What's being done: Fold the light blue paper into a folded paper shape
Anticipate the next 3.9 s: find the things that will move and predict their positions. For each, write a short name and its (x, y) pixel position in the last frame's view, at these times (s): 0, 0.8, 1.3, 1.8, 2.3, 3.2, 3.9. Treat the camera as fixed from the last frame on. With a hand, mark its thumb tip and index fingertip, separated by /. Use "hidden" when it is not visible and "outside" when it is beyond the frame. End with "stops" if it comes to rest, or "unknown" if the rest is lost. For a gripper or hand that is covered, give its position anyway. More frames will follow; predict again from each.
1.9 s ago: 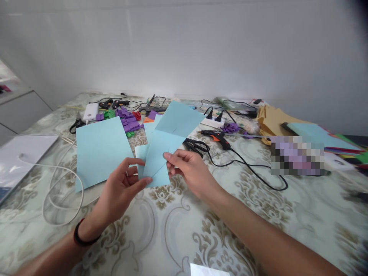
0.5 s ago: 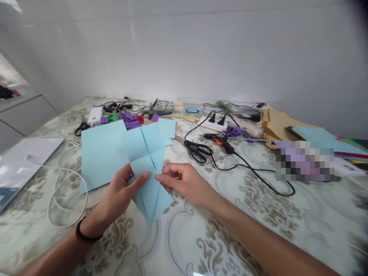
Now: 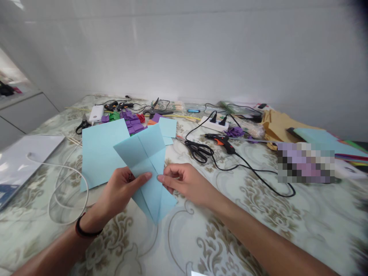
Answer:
creased light blue paper: (148, 167) (129, 149) (128, 147) (129, 155) (136, 161) (139, 165) (157, 204)
left hand: (153, 173)/(146, 186) (145, 164)/(146, 166) (153, 174)/(141, 160) (147, 169)/(142, 166) (151, 174)/(149, 166) (137, 157)/(133, 151) (140, 164)/(147, 156)
right hand: (154, 178)/(168, 186) (150, 188)/(159, 189) (153, 175)/(159, 183) (151, 191)/(156, 192) (154, 184)/(164, 189) (157, 189)/(168, 192) unknown

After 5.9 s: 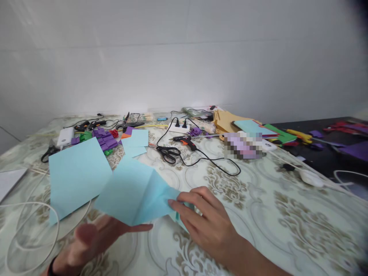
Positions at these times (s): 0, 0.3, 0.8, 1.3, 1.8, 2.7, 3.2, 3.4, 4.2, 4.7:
creased light blue paper: (141, 195) (153, 233) (160, 216) (158, 220) (156, 214) (156, 220) (156, 207) (159, 202) (149, 209) (148, 228)
left hand: (97, 206)/(138, 198) (129, 216)/(141, 183) (144, 250)/(153, 214) (133, 240)/(142, 213) (127, 221)/(132, 210) (124, 236)/(141, 219) (123, 219)/(133, 212) (132, 224)/(137, 210) (134, 220)/(136, 207) (143, 230)/(137, 237)
right hand: (184, 205)/(171, 204) (181, 205)/(170, 213) (185, 196)/(174, 197) (184, 201)/(177, 196) (188, 201)/(181, 196) (188, 212)/(182, 206) (188, 203)/(183, 202) (186, 198)/(183, 200) (174, 212)/(178, 215) (173, 223)/(176, 220)

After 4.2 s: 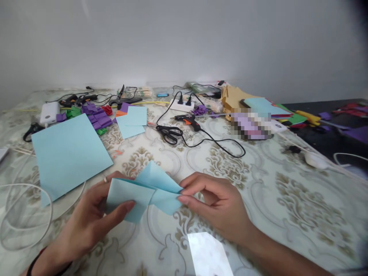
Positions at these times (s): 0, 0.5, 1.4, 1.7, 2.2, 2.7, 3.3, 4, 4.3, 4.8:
creased light blue paper: (148, 193) (147, 213) (144, 206) (143, 207) (142, 209) (145, 207) (160, 213) (148, 187) (151, 187) (151, 191)
left hand: (131, 204)/(133, 191) (142, 215)/(135, 221) (133, 208)/(136, 214) (133, 204)/(135, 214) (132, 207)/(130, 205) (138, 203)/(137, 201) (130, 196)/(141, 178) (124, 183)/(127, 181) (126, 185)/(130, 180) (133, 188)/(139, 179)
right hand: (178, 197)/(182, 200) (176, 207)/(180, 205) (177, 198)/(178, 201) (180, 199)/(180, 205) (176, 200)/(174, 200) (172, 191)/(181, 206) (192, 181)/(186, 178) (178, 191)/(172, 160) (175, 182)/(169, 182) (181, 181)/(178, 180)

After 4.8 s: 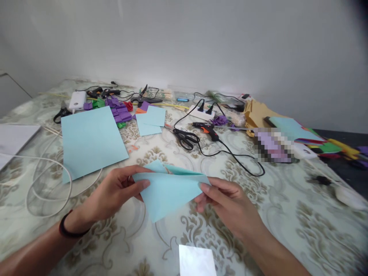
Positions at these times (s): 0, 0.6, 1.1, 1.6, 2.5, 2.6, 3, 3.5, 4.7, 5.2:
creased light blue paper: (168, 189) (178, 200) (177, 195) (178, 190) (173, 196) (173, 195) (173, 197) (171, 193) (174, 206) (171, 209)
left hand: (152, 182)/(156, 175) (139, 182)/(154, 176) (139, 191)/(151, 185) (141, 184)/(150, 181) (137, 177)/(141, 178) (137, 176)/(139, 175) (135, 182)/(139, 187) (146, 183)/(133, 180) (148, 203)/(154, 204) unknown
right hand: (201, 186)/(196, 184) (212, 189)/(204, 192) (198, 192)/(201, 193) (204, 183)/(203, 167) (196, 193)/(191, 188) (196, 193)/(191, 189) (196, 194)/(191, 191) (194, 191)/(191, 188) (208, 198)/(190, 199) (202, 202)/(186, 204)

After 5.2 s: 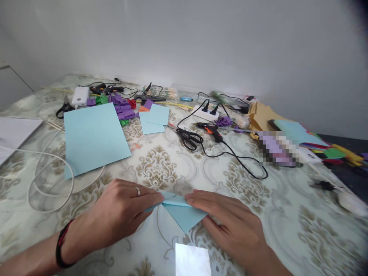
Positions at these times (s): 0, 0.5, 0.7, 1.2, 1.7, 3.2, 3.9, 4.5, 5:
creased light blue paper: (175, 209) (176, 211) (178, 214) (178, 205) (178, 206) (175, 208) (170, 204) stops
right hand: (207, 203)/(190, 204) (194, 209)/(179, 208) (198, 211)/(178, 211) (200, 203)/(197, 207) (207, 206)/(196, 207) (193, 205)/(186, 201) (191, 204)/(186, 208) (199, 209)/(195, 212) (198, 208)/(188, 208)

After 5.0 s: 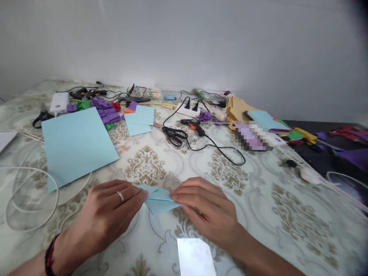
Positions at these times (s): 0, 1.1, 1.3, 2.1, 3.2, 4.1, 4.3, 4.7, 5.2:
creased light blue paper: (156, 199) (160, 210) (162, 210) (150, 203) (148, 222) (153, 211) (153, 218) (151, 226) (147, 231)
right hand: (181, 200)/(171, 201) (171, 202)/(160, 207) (176, 204)/(164, 208) (160, 207)/(170, 218) (145, 213)/(157, 222) (152, 198)/(159, 201) (151, 198)/(156, 204) (152, 200)/(166, 206) (151, 196)/(165, 202)

